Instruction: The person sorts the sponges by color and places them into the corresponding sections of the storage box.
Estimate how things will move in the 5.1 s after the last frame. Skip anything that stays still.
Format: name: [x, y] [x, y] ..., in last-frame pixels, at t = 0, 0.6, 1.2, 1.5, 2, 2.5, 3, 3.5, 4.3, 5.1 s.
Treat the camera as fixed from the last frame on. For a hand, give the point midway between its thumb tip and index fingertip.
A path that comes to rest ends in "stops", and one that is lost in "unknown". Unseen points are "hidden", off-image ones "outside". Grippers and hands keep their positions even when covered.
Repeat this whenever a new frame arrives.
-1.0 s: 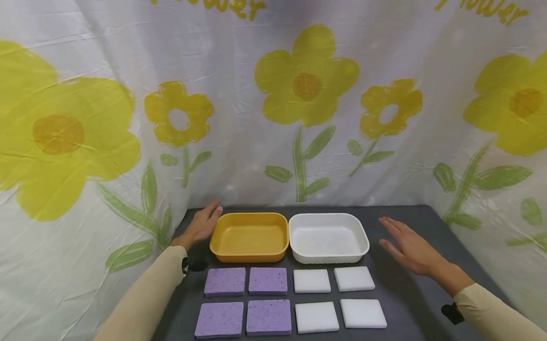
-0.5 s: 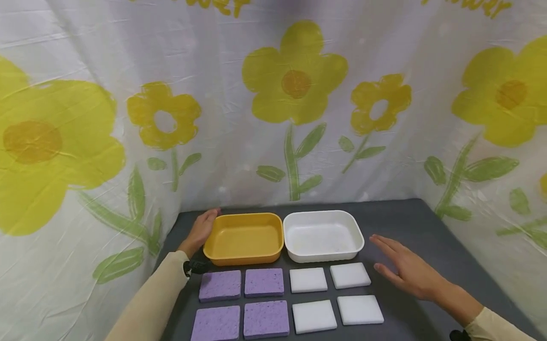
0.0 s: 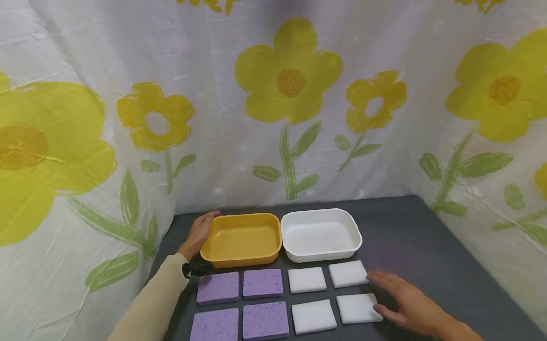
white sponge: [359, 309] [359, 308] [359, 306] [362, 295] [351, 258] [306, 240] [275, 234] [256, 236] [237, 245] [231, 244]
right hand: [363, 289] [361, 307] [364, 306] [366, 296] [356, 259] [310, 243] [279, 236] [259, 237] [239, 243] [234, 242]

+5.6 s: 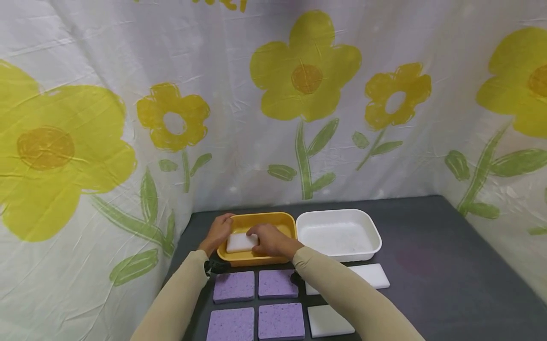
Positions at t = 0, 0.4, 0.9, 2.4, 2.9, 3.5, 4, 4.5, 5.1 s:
white sponge: [372, 275] [372, 275] [372, 275] [372, 275] [372, 275] [350, 273] [355, 278] [357, 278] [346, 261]
right hand: [245, 242] [251, 237] [269, 229] [361, 248] [377, 268] [373, 280] [373, 281] [378, 280] [374, 255]

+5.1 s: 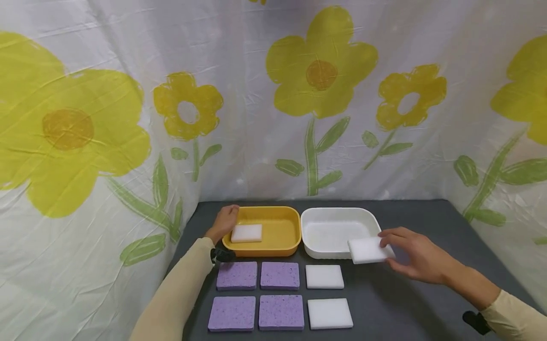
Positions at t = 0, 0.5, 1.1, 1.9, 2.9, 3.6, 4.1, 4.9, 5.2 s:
white sponge: [370, 250] [343, 228] [314, 218] [279, 222] [249, 227] stops
right hand: [378, 254] [350, 234] [320, 222] [284, 224] [253, 229] [249, 233] [254, 230] [280, 239] [291, 245]

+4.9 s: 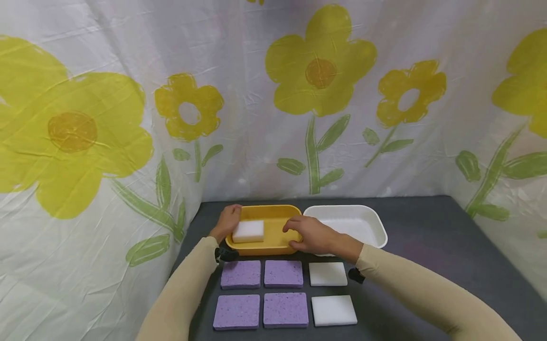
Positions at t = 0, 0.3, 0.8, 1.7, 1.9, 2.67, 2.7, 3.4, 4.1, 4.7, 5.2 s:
white sponge: [334, 311] [334, 311] [334, 311] [334, 311] [334, 311] [333, 311] [333, 311] [333, 309] [328, 294] [315, 260] [304, 238]
right hand: [282, 237] [294, 243] [315, 261] [331, 303] [331, 309] [333, 316] [333, 316] [333, 314] [328, 296] [316, 265] [305, 242]

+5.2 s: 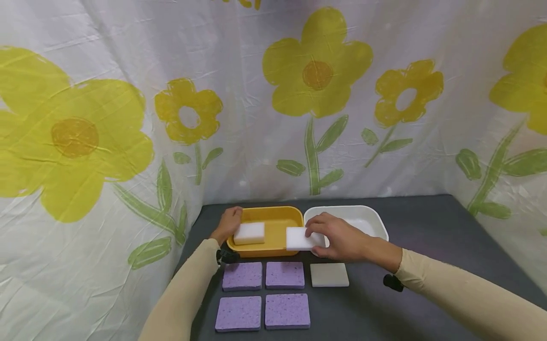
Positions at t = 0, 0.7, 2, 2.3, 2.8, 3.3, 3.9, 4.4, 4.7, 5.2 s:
white sponge: [304, 239] [290, 227] [281, 232] stops
right hand: [305, 243] [291, 231] [281, 233] [281, 235] [281, 236] [280, 233] [286, 235] [299, 245] [305, 253] [313, 266]

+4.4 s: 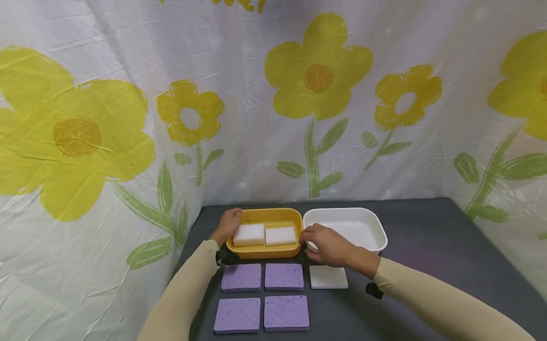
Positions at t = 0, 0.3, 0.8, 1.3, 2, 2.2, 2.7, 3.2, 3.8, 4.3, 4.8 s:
white sponge: [328, 278] [328, 278] [328, 278] [326, 278] [326, 278] [326, 278] [327, 279] [325, 271] [315, 248] [301, 235] [288, 232]
right hand: [298, 247] [304, 254] [313, 267] [322, 280] [321, 281] [321, 281] [323, 283] [322, 275] [313, 252] [298, 239] [286, 236]

